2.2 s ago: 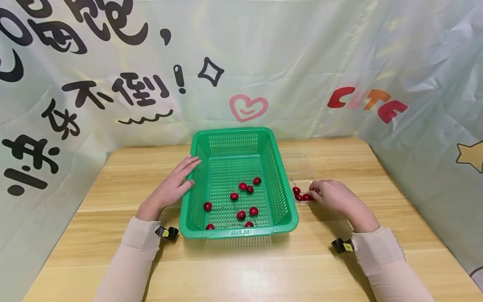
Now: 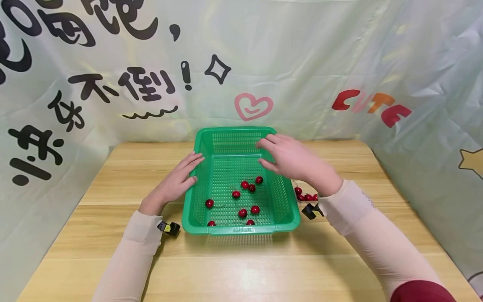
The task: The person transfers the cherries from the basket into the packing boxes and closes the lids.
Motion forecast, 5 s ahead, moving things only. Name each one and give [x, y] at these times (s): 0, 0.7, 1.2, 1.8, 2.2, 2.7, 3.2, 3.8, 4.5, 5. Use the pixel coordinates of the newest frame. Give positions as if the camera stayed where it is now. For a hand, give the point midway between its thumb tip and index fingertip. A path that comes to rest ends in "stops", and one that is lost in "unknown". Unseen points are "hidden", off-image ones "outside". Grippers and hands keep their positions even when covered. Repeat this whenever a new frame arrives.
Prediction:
red cherry: [210, 203] [210, 203] [210, 203] [210, 203] [210, 203] [210, 203] [210, 201] [213, 195] [214, 189] [216, 180]
right hand: [261, 156] [228, 162] [215, 172] [211, 182] [210, 189] [210, 197] [212, 203] [215, 200] [215, 193] [216, 185]

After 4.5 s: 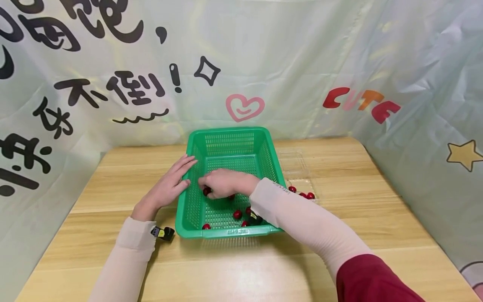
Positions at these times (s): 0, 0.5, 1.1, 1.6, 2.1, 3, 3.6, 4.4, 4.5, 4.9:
red cherry: [207, 191] [209, 183] [208, 169] [220, 158] [240, 150] [272, 155] [289, 163] [307, 174] [308, 176] [313, 180]
right hand: [209, 195] [209, 187] [210, 173] [221, 163] [240, 154] [273, 159] [292, 166] [308, 177] [310, 178] [315, 182]

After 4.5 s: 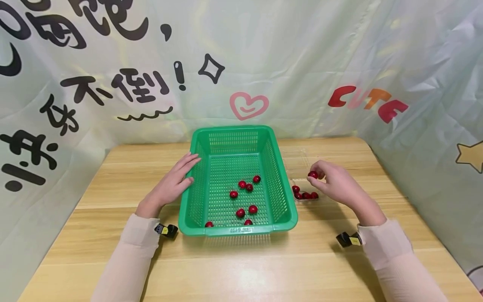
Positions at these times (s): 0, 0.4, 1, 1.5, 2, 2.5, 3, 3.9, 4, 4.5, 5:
red cherry: [312, 175] [317, 180] [319, 182] [317, 186] [316, 188] stops
right hand: [314, 177] [319, 182] [320, 184] [319, 186] [318, 186] [321, 180] [316, 171] [276, 164] [271, 163] [250, 162] [233, 167]

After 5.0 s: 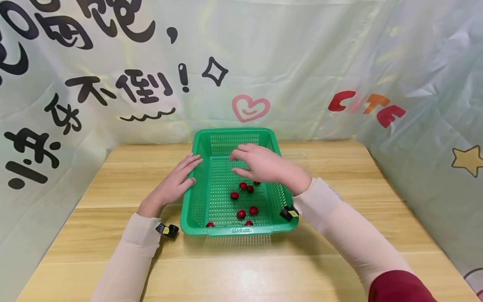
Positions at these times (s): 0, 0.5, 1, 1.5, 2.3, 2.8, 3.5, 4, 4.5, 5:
red cherry: [235, 195] [235, 195] [235, 195] [235, 195] [233, 194] [233, 193] [227, 185] [224, 173] [232, 166] [239, 161]
right hand: [236, 168] [227, 177] [225, 184] [224, 190] [233, 198] [241, 197] [230, 188] [225, 179] [232, 171] [239, 166]

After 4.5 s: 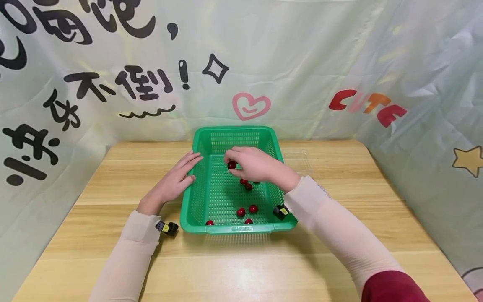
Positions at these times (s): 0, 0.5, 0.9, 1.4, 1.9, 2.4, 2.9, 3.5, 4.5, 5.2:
red cherry: [232, 164] [239, 160] [251, 156] [265, 158] [279, 162] [289, 170] [301, 173] [308, 180] [306, 187] [306, 188]
right hand: [232, 170] [239, 165] [250, 161] [266, 161] [278, 166] [290, 173] [302, 174] [308, 182] [309, 187] [308, 174]

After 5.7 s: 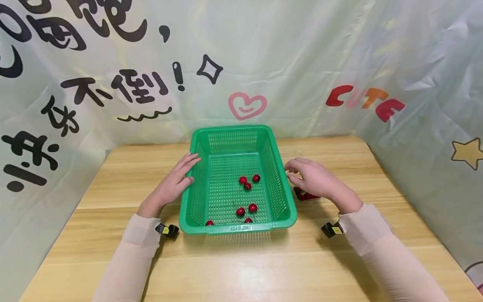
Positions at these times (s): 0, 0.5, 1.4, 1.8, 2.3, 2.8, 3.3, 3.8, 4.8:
red cherry: [242, 180] [242, 180] [242, 180] [242, 180] [242, 180] [241, 180] [240, 180] [239, 181] [231, 181]
right hand: [290, 174] [283, 165] [251, 149] [234, 157] [228, 166] [229, 174] [234, 182] [242, 181] [234, 182]

